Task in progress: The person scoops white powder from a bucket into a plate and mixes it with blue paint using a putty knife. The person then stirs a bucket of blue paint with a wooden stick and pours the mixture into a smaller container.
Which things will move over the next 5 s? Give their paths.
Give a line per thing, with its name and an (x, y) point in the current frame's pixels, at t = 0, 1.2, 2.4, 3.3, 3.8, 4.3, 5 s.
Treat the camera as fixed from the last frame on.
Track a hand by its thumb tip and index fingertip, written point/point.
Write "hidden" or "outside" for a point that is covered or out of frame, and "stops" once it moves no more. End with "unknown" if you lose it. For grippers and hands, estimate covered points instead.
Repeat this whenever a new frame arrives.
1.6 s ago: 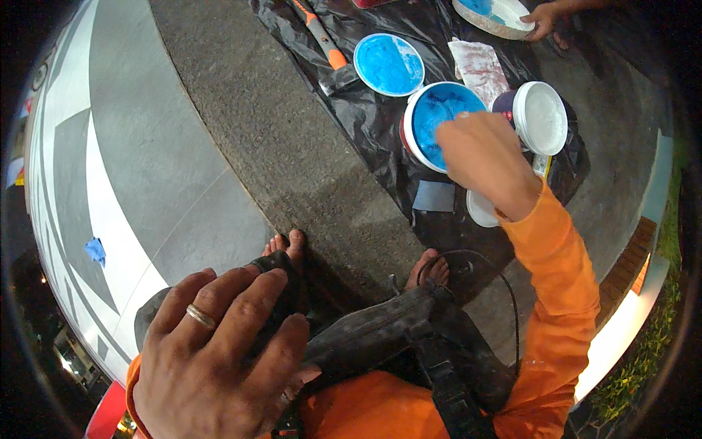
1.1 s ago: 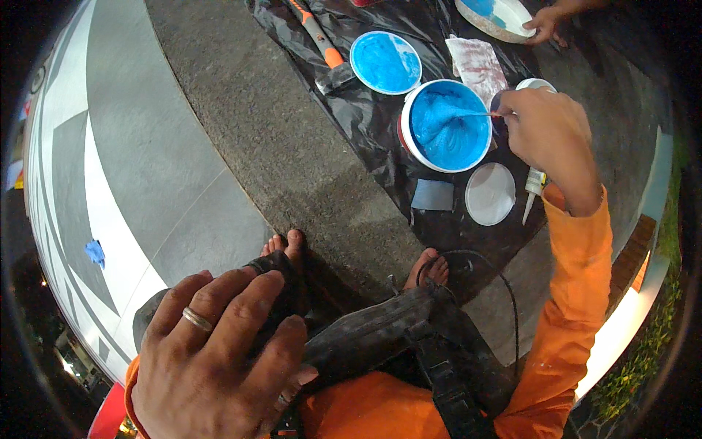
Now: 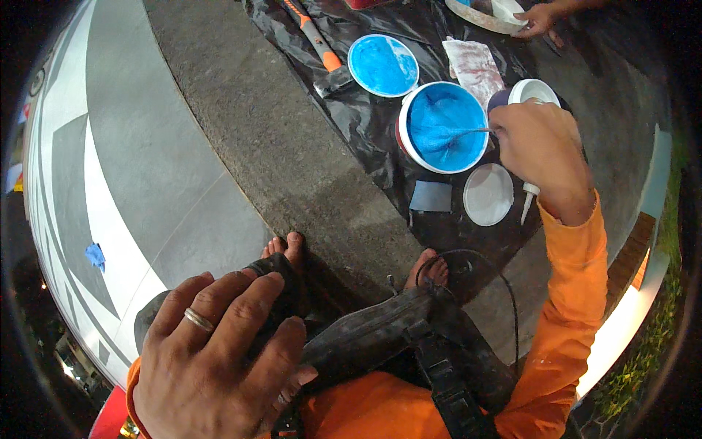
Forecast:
wooden stirring stick: (472, 131) (449, 148) (469, 115) (479, 137) (464, 136) (438, 155) (447, 137)
right hand: (509, 130)/(504, 128) (466, 149)/(467, 145) (500, 116)/(494, 114) (521, 147)/(510, 136) (481, 129)/(480, 131) (461, 164)/(457, 161) (465, 140)/(466, 137)

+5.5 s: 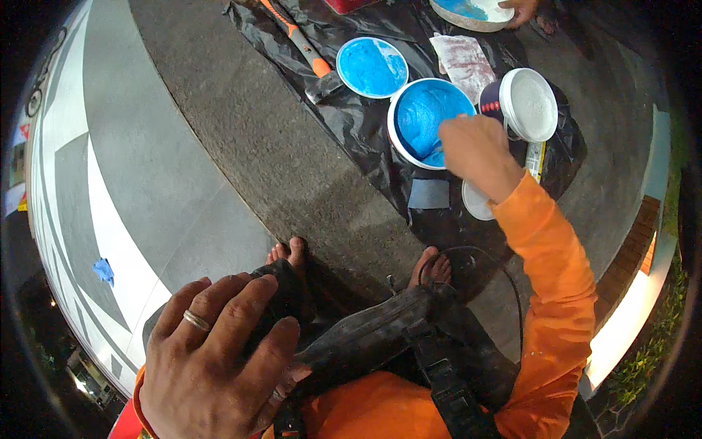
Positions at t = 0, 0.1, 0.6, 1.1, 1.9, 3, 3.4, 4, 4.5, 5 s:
wooden stirring stick: (435, 145) (445, 134) (453, 135) (450, 141) (453, 140) (457, 146) (443, 127) (421, 101) (443, 126) hidden
right hand: (455, 144)/(454, 143) (466, 134)/(465, 132) (476, 130)/(471, 126) (465, 118)/(463, 110) (472, 120)/(470, 115) (476, 140)/(474, 135) (469, 140)/(470, 140) (436, 92)/(435, 85) (481, 127)/(485, 132) (429, 111)/(429, 113)

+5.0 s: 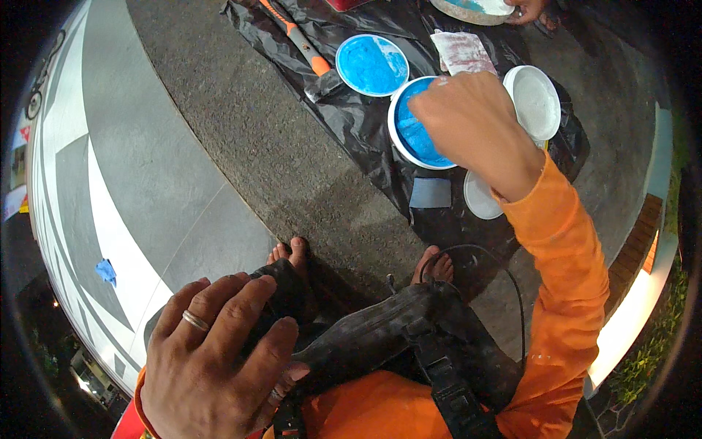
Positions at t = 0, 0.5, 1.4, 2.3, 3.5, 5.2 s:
wooden stirring stick: hidden hidden hidden (448, 87) (447, 88) (472, 102)
right hand: (433, 110)/(434, 111) (427, 81)/(427, 79) (401, 80)/(402, 79) (466, 82)/(463, 79) (478, 90)/(470, 85) (492, 105)/(490, 103)

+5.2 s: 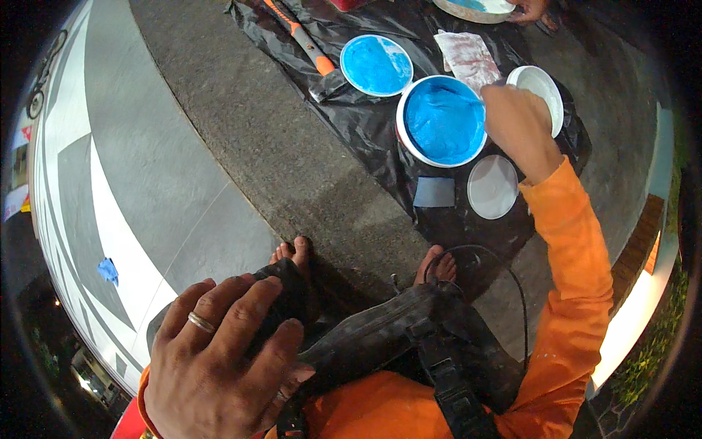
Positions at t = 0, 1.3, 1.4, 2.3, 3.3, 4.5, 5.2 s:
wooden stirring stick: (474, 102) (466, 117) (469, 112) (465, 135) (453, 104) hidden (458, 120)
right hand: (494, 104)/(492, 103) (495, 125)/(492, 122) (501, 125)/(498, 119) (500, 132)/(489, 130) (474, 118)/(472, 116) (458, 99)/(455, 97) (473, 121)/(470, 119)

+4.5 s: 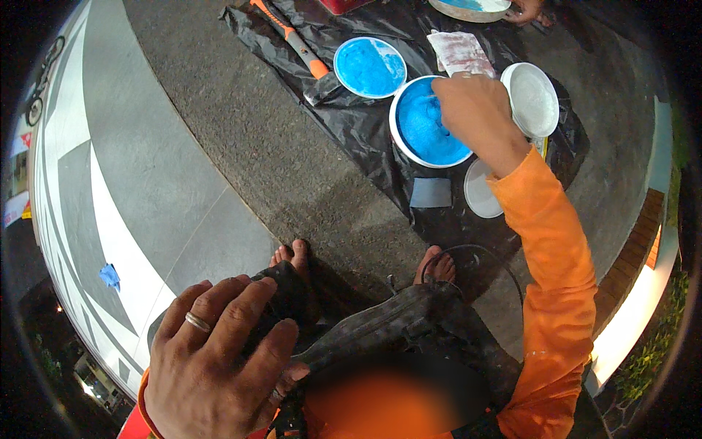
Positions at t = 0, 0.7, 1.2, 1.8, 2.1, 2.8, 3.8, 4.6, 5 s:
wooden stirring stick: hidden (451, 120) (455, 132) hidden hidden (460, 142) (440, 126) (452, 116) (459, 111)
right hand: (450, 99)/(448, 97) (467, 121)/(464, 118) (480, 130)/(473, 130) (467, 100)/(463, 99) (471, 120)/(470, 119) (482, 141)/(484, 140) (456, 130)/(457, 132) (436, 130)/(438, 130) (481, 115)/(478, 113)

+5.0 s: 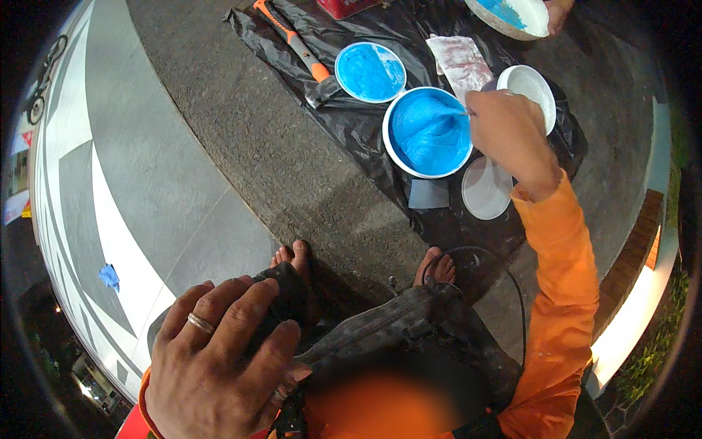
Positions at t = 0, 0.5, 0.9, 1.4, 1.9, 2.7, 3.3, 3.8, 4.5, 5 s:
wooden stirring stick: (458, 112) (441, 157) (452, 126) (455, 122) (458, 118) (450, 133) (461, 125) (474, 135) (477, 138) (474, 143)
left hand: (316, 379)/(281, 329) (317, 374)/(283, 324) (317, 375)/(283, 326) (318, 372)/(284, 319) (318, 377)/(284, 328) (321, 380)/(290, 330) (318, 372)/(285, 323) (315, 298)/(308, 272) (425, 185)/(398, 113) (427, 184)/(400, 113)
right hand: (480, 116)/(477, 114) (458, 160)/(457, 161) (472, 127)/(471, 125) (458, 149)/(459, 149) (480, 113)/(477, 110) (465, 120)/(464, 117) (483, 108)/(482, 106) (495, 132)/(493, 128) (495, 145)/(493, 138) (482, 177)/(489, 161)

